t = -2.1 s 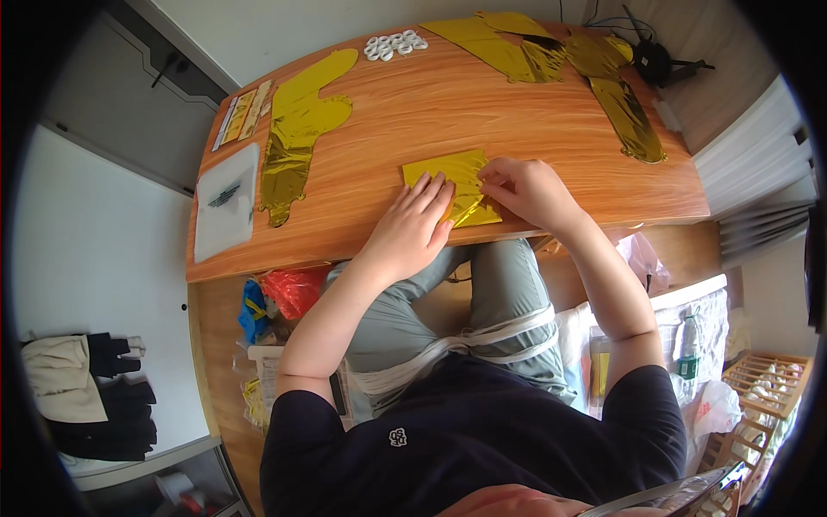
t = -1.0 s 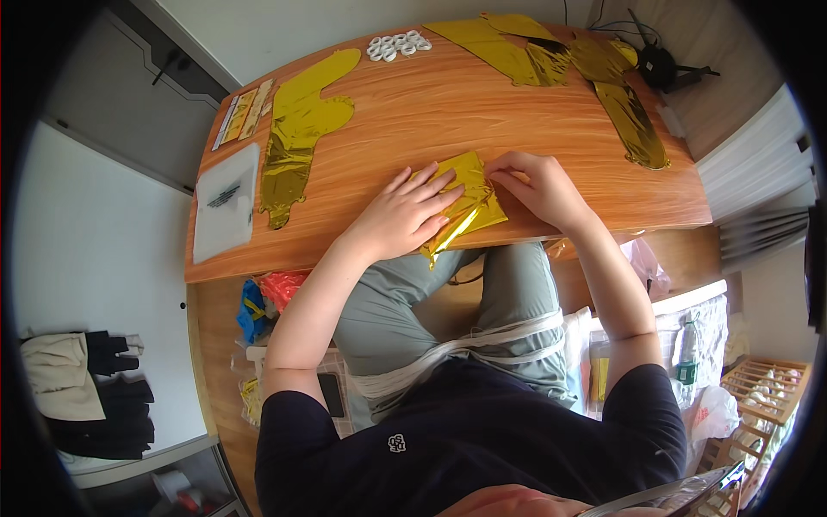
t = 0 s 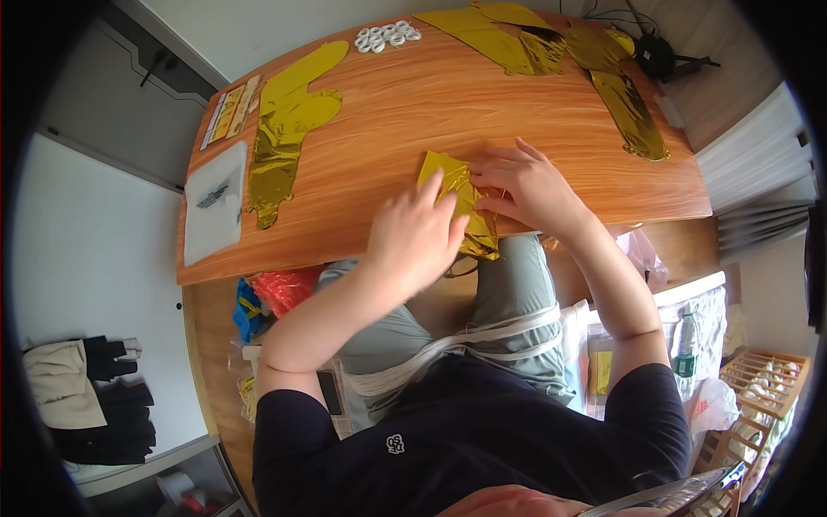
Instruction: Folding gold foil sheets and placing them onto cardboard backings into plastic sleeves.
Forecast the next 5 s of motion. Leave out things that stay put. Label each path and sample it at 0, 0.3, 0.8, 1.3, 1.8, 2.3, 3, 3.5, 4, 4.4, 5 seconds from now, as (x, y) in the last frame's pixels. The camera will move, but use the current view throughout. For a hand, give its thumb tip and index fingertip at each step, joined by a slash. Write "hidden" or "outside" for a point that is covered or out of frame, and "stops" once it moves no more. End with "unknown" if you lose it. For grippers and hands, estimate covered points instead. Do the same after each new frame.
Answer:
left hand: (460, 221)/(451, 183) (461, 199)/(481, 158) (463, 199)/(486, 170) (461, 198)/(488, 169) (462, 197)/(489, 169) (462, 197)/(487, 168) (439, 168)/(458, 137) (389, 244)/(397, 217) (396, 258)/(400, 235) (475, 276)/(454, 210) (479, 284)/(453, 208)
right hand: (486, 201)/(480, 179) (483, 205)/(476, 179) (494, 242)/(508, 242) (495, 254)/(506, 270) (501, 249)/(485, 225) (491, 242)/(479, 228) (477, 189)/(473, 181) (477, 186)/(470, 178) (477, 183)/(473, 171) (477, 184)/(472, 170) (483, 237)/(476, 215)

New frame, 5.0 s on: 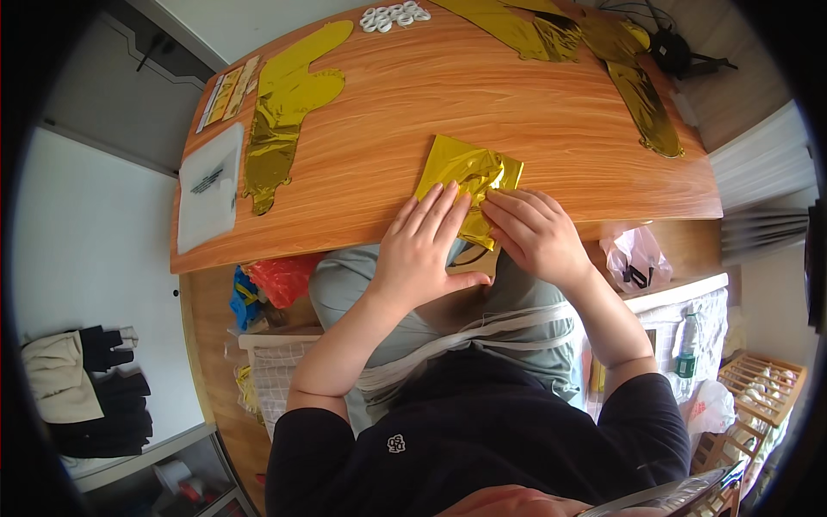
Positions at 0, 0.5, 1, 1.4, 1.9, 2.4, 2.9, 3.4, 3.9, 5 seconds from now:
folded gold foil sheet: (467, 189) (466, 192) (462, 189) (463, 174) (462, 176) (462, 173) (464, 174) (464, 174) (469, 170) (473, 176)
left hand: (489, 277)/(464, 196) (474, 274)/(458, 196) (456, 255)/(453, 189) (427, 138)/(452, 136) (452, 155)/(457, 109) (476, 219)/(484, 153) (466, 196)/(483, 151) (467, 185)/(485, 146) (449, 135)/(462, 142) (469, 177)/(478, 147)
right hand: (495, 228)/(489, 204) (497, 203)/(492, 185) (495, 207)/(491, 187) (486, 217)/(486, 201) (485, 212)/(492, 204) (493, 214)/(488, 197) (500, 206)/(493, 189) (495, 191)/(486, 177) (511, 172)/(517, 143) (528, 188)/(526, 162)

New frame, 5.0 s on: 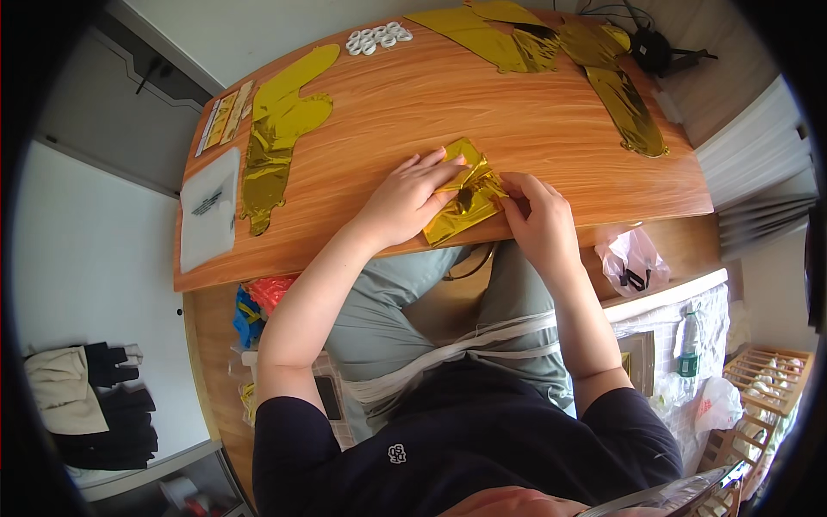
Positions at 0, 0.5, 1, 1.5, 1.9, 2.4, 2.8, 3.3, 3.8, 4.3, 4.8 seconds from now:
left hand: (453, 192)/(461, 163) (449, 207)/(469, 175) (472, 204)/(494, 186) (480, 215)/(497, 195) unknown
right hand: (510, 200)/(507, 175) (510, 202)/(502, 190) (510, 207)/(500, 197) (515, 216)/(513, 205) (528, 215)/(521, 200) (520, 225)/(514, 205) (512, 221)/(506, 201) (521, 263)/(532, 255) (513, 232)/(513, 202) (507, 236)/(508, 228) (481, 212)/(486, 193)

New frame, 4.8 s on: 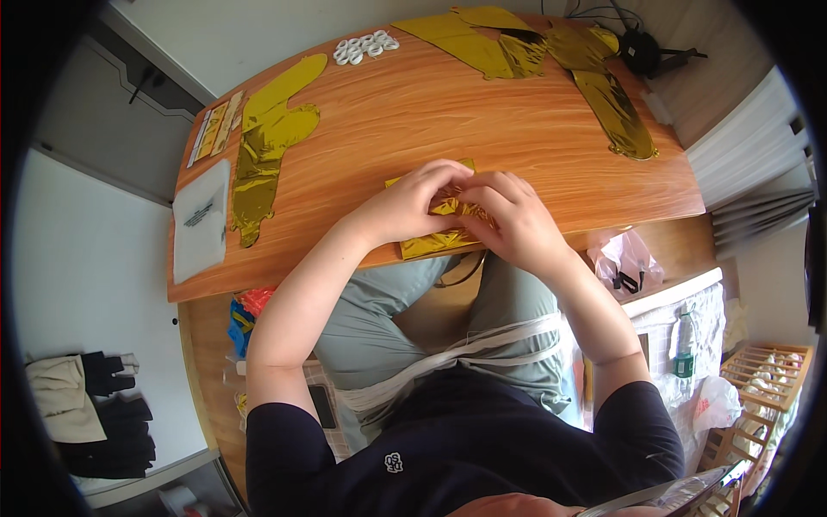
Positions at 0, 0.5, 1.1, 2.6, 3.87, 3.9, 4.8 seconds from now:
left hand: (456, 221)/(468, 189) (379, 151)/(379, 146) (408, 207)/(387, 175) (405, 195)/(381, 189) (395, 209)/(374, 201) (388, 212)/(368, 203) (407, 229)/(412, 208)
right hand: (466, 221)/(470, 202) (444, 220)/(426, 188) (441, 210)/(427, 180) unknown

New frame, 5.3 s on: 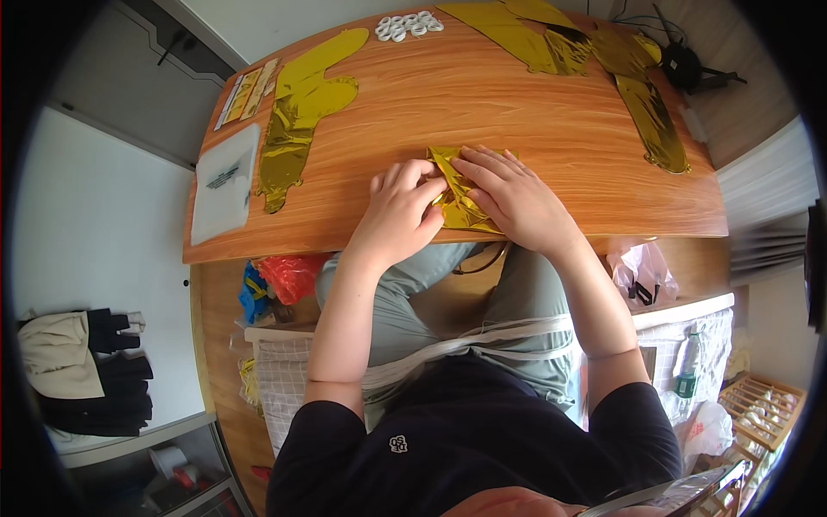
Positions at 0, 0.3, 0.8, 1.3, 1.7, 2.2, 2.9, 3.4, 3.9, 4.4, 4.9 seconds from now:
left hand: (435, 206)/(441, 184) (435, 209)/(442, 181) (435, 212)/(442, 178) (436, 210)/(432, 171) (430, 217)/(421, 212) (431, 216)/(423, 207) (434, 209)/(430, 199) (436, 231)/(443, 204) (423, 252)/(427, 230) (423, 231)/(415, 230) (419, 227)/(412, 228)

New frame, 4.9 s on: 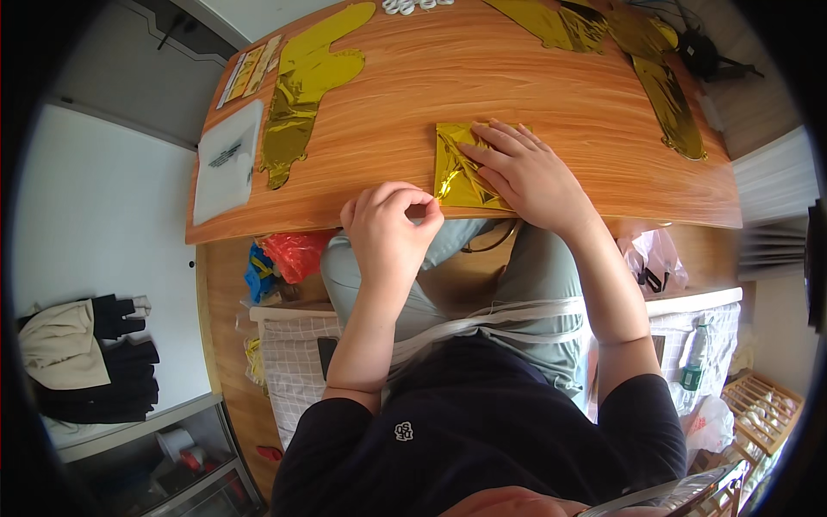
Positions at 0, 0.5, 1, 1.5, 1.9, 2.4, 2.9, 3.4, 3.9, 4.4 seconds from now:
left hand: (429, 202)/(421, 203) (438, 197)/(435, 189) (444, 212)/(448, 190) (452, 230)/(451, 188) (451, 225)/(450, 188) (449, 192)/(446, 181) (452, 186)/(459, 154) (452, 186)/(460, 156) (452, 188)/(459, 157) (449, 186)/(457, 149)

